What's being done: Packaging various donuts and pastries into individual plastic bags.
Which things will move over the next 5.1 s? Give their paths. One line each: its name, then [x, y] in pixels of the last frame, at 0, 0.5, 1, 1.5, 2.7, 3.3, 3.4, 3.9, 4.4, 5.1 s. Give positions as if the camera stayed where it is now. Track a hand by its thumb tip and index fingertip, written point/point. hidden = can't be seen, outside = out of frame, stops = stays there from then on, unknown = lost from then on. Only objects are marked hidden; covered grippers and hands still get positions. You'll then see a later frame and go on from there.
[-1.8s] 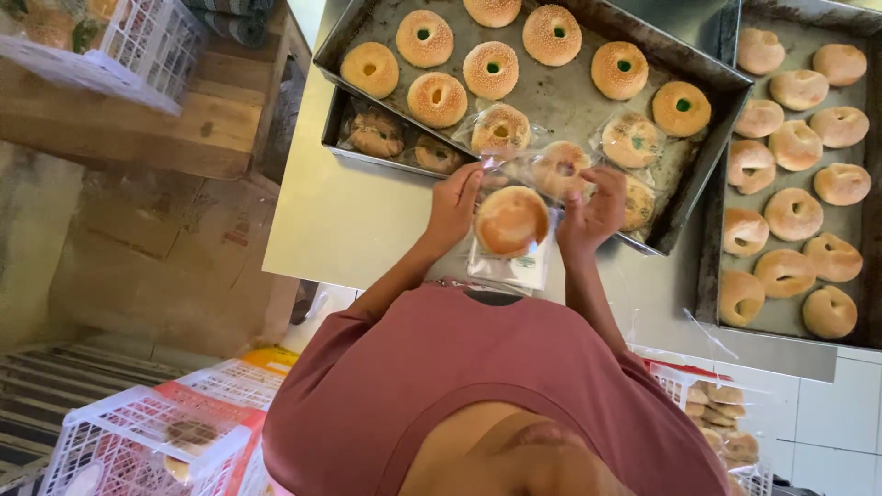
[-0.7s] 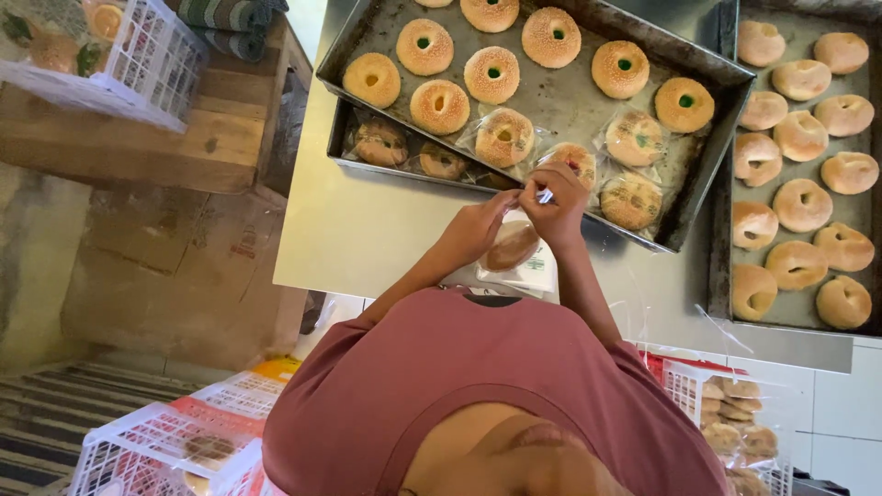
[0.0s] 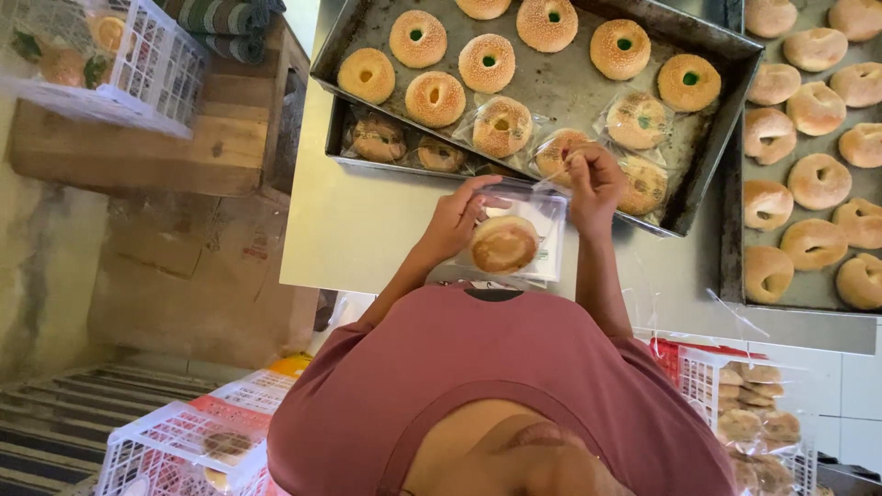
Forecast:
bagged donut with yellow filling: [504, 242] [479, 235] [478, 234] [479, 237] [510, 232] [514, 229] [507, 235] [524, 196] [580, 85] [567, 87]
thin adhesive backing strip: [557, 175] [584, 170] [608, 167] hidden hidden hidden hidden hidden hidden hidden
left hand: [483, 198]/[496, 178] [448, 189]/[459, 170] [443, 184]/[453, 167] [443, 187]/[454, 171] [456, 188]/[459, 196] [463, 202]/[464, 197] [464, 201]/[464, 197] [460, 196]/[462, 173] [496, 253]/[505, 225] [500, 273]/[505, 262]
right hand: [576, 158]/[571, 162] [634, 150]/[626, 153] [660, 144]/[657, 144] [567, 186]/[563, 175] [565, 205]/[555, 210] [552, 203]/[556, 180] [545, 215]/[535, 195] [563, 183]/[557, 184] [617, 88]/[612, 85] [614, 150]/[614, 152]

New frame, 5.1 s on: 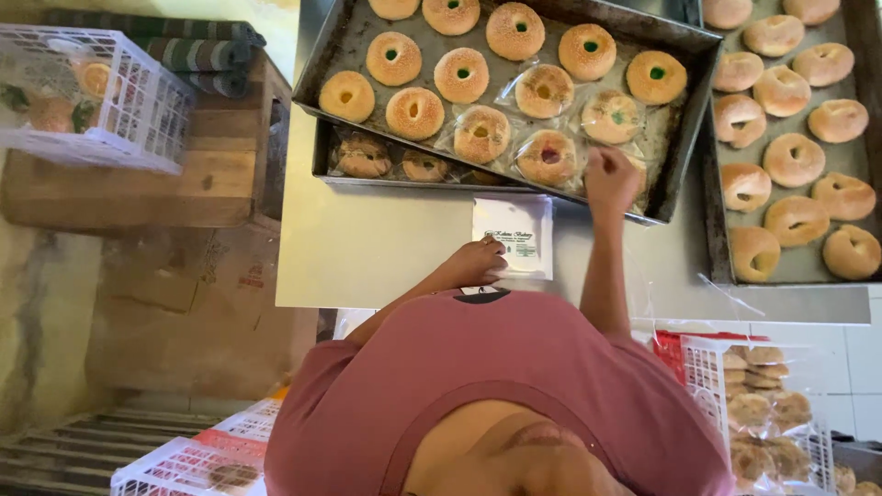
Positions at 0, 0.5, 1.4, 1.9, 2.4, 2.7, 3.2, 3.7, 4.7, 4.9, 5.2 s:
clear printed plastic bag: [513, 237] [513, 237] [513, 237] [519, 248] [529, 249] [547, 227] [556, 205] [569, 184] [572, 170] [556, 172] [565, 216]
left hand: [495, 280]/[499, 269] [493, 275]/[493, 274] [497, 259]/[502, 255] [512, 259]/[506, 255] [514, 237]/[519, 221] [525, 245]/[533, 217] [526, 219]/[528, 224] [540, 219]/[530, 222] [534, 218]/[536, 227] [530, 212]/[537, 211] [522, 212]/[539, 192]
right hand: [594, 152]/[595, 154] [651, 296]/[669, 294] [568, 293]/[580, 257] [520, 259]/[523, 259] [553, 225]/[553, 228] [585, 208]/[576, 231] [564, 228]/[618, 188] [553, 233]/[565, 205] [599, 204]/[603, 206] [567, 223]/[575, 214] [564, 261]/[566, 265]

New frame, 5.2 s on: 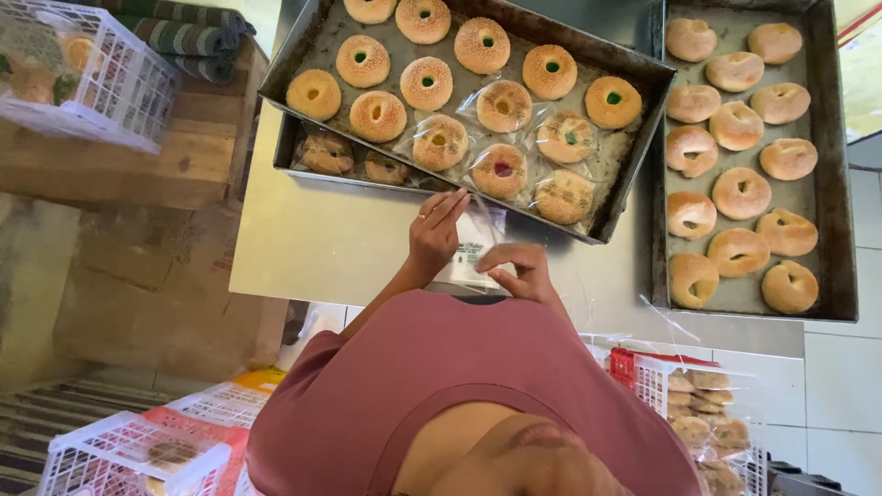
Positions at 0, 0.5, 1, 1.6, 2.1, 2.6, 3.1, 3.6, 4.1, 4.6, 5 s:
sesame donut with green filling: [612, 102] [612, 102] [612, 102] [608, 112] [597, 104] [592, 105] [629, 76] [508, 221] [504, 210] [498, 187] [493, 172]
clear printed plastic bag: [480, 220] [475, 196] [471, 178] [460, 191] [465, 190] [473, 176] [472, 158] [493, 171] [480, 166] [488, 166] [492, 166]
left hand: [451, 214]/[466, 196] [465, 225]/[485, 212] [440, 218]/[454, 198] [433, 229]/[452, 210] [436, 228]/[457, 210] [423, 205]/[435, 177] [435, 191]/[444, 163] [464, 201]/[472, 174] [470, 210]/[481, 183] [477, 215]/[494, 193] [494, 225]/[515, 211]
right hand: [488, 266]/[491, 270] [491, 241]/[486, 212] [562, 156]/[553, 154] [624, 82]/[643, 91] [626, 77]/[630, 87] [617, 84]/[610, 90] [683, 81]/[656, 68] [548, 195]/[522, 190] [545, 198]/[517, 190] [542, 196]/[512, 183] [564, 192]/[516, 178]

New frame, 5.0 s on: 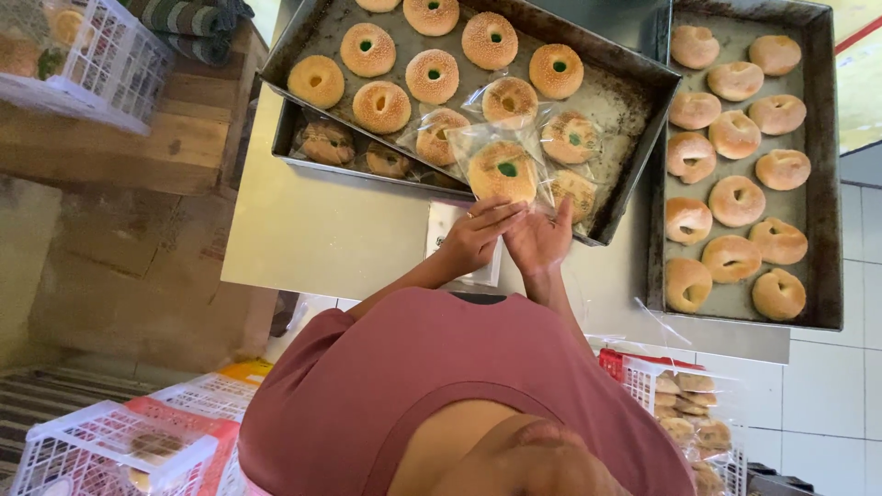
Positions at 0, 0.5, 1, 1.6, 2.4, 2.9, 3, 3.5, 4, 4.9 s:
sesame donut with green filling: [502, 172] [501, 162] [496, 184] [506, 215] [504, 233] [503, 245] [503, 240] [498, 233] [504, 248] [501, 256]
clear printed plastic bag: [499, 165] [501, 164] [495, 185] [505, 210] [507, 219] [505, 233] [505, 229] [499, 222] [505, 237] [502, 248]
left hand: [498, 226]/[520, 212] [496, 227]/[521, 213] [477, 208]/[488, 174] [490, 220]/[506, 179] [481, 204]/[490, 197] [489, 212]/[500, 205] [483, 207]/[495, 202] [472, 192]/[482, 196] [487, 207]/[499, 189] [495, 225]/[505, 196]
right hand: [567, 196]/[521, 179] [575, 189]/[519, 176] [561, 198]/[509, 198] [489, 247]/[534, 188] [528, 221]/[527, 201] [535, 219]/[523, 220] [541, 216]/[531, 216] [560, 209]/[547, 214] [516, 205]/[523, 199] [517, 187]/[519, 188]

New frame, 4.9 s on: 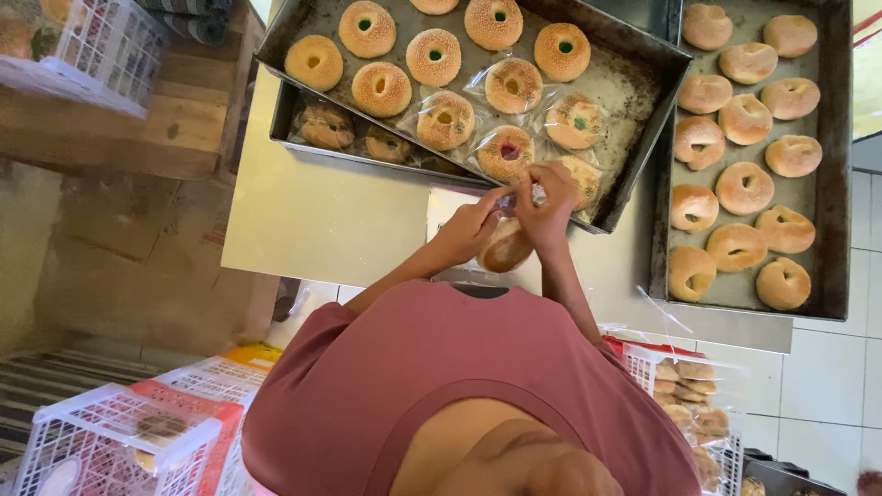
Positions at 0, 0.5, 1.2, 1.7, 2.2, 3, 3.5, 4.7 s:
sesame donut with green filling: [506, 245] [509, 242] [483, 237] [472, 224] [476, 230] [469, 234] [477, 246] [497, 243]
clear printed plastic bag: [507, 237] [515, 235] [484, 231] [475, 220] [477, 224] [475, 230] [481, 241] [497, 238]
thin adhesive backing strip: hidden [549, 194] [550, 199] [567, 202] [579, 210] [623, 248] hidden hidden
left hand: [500, 213]/[511, 183] [499, 216]/[513, 193] [468, 214]/[482, 202] [455, 211]/[471, 199] [461, 215]/[475, 211] [455, 210]/[469, 202] [460, 212]/[475, 201] [463, 201]/[482, 192]
right hand: [523, 174]/[525, 174] [568, 172]/[561, 178] [614, 179]/[604, 182] [645, 191]/[635, 193] [668, 201]/[658, 203] [633, 259]/[650, 261] [597, 258]/[600, 248] [543, 222]/[534, 204]

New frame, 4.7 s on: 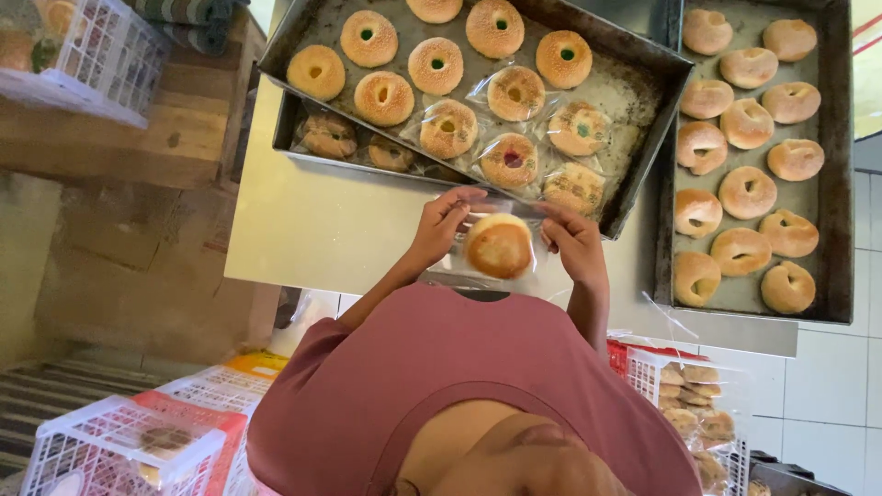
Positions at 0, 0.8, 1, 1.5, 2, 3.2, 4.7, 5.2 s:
sesame donut with green filling: [499, 245] [506, 245] [504, 243] [507, 242] [575, 209] [618, 89] stops
clear printed plastic bag: [499, 241] [506, 245] [504, 243] [507, 242] [571, 209] [618, 89] stops
left hand: [465, 205]/[483, 195] [458, 201]/[463, 210] [456, 199]/[458, 207] [468, 213]/[469, 204] [459, 230]/[470, 215] [456, 273]/[461, 262] [458, 254]/[460, 245] [469, 248]/[465, 219]
right hand: [545, 224]/[535, 206] [566, 224]/[561, 220] [565, 226]/[562, 224] [557, 222]/[549, 219] [610, 199]/[611, 191] [637, 117]/[635, 121] [469, 248]/[463, 240] [491, 223]/[489, 220]

